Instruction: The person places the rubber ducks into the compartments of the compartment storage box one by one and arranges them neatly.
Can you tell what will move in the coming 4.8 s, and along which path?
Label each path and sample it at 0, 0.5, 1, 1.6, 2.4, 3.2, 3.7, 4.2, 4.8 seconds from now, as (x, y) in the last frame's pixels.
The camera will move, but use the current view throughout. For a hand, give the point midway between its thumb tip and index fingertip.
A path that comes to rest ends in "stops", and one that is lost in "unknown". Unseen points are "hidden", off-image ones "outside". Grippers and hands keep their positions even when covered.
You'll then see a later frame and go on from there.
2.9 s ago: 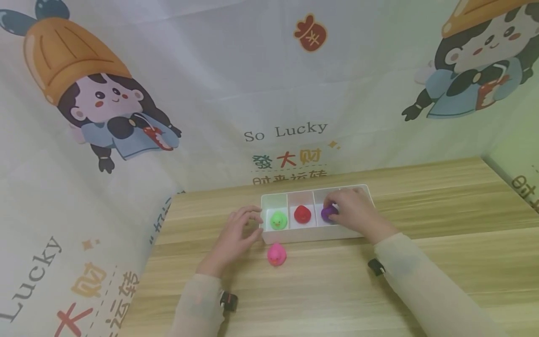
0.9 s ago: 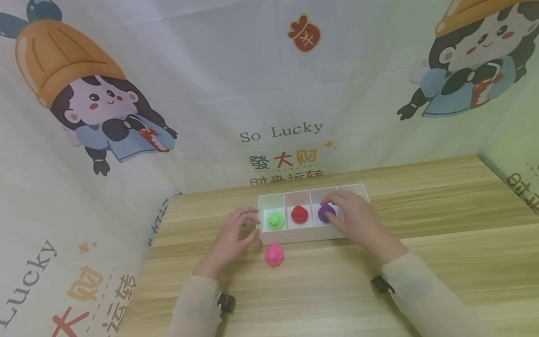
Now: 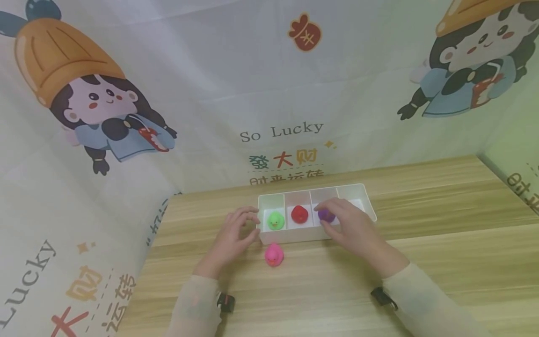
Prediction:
right hand: (310, 213) (305, 222) (298, 231) (289, 239) (279, 243) (271, 244) (268, 244) (265, 247) (264, 249)

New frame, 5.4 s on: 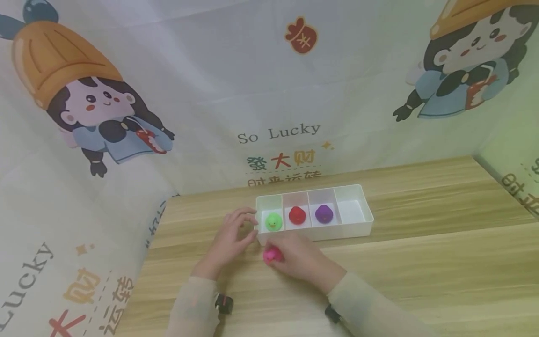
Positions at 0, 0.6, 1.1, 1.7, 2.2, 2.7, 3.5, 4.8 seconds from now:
pink rubber duck: (272, 256) (275, 256) (278, 255) (281, 253) (286, 248) (292, 243) (307, 234) (331, 215)
right hand: (262, 250) (263, 250) (267, 250) (270, 248) (276, 244) (283, 237) (299, 229) (321, 212)

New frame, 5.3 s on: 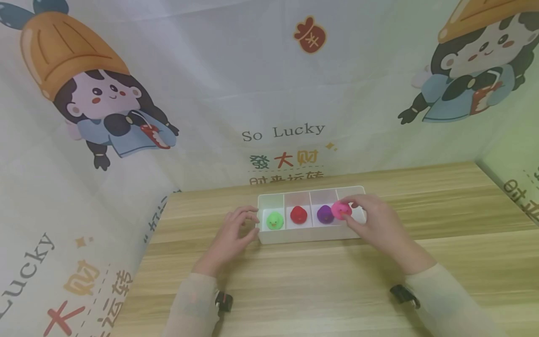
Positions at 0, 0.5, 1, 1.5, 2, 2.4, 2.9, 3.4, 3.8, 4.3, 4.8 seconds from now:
pink rubber duck: (341, 211) (351, 206) (354, 206) (351, 207) (351, 211) stops
right hand: (330, 207) (339, 203) (341, 203) (338, 205) (335, 205) (335, 208) (334, 209) (333, 207) (332, 203) stops

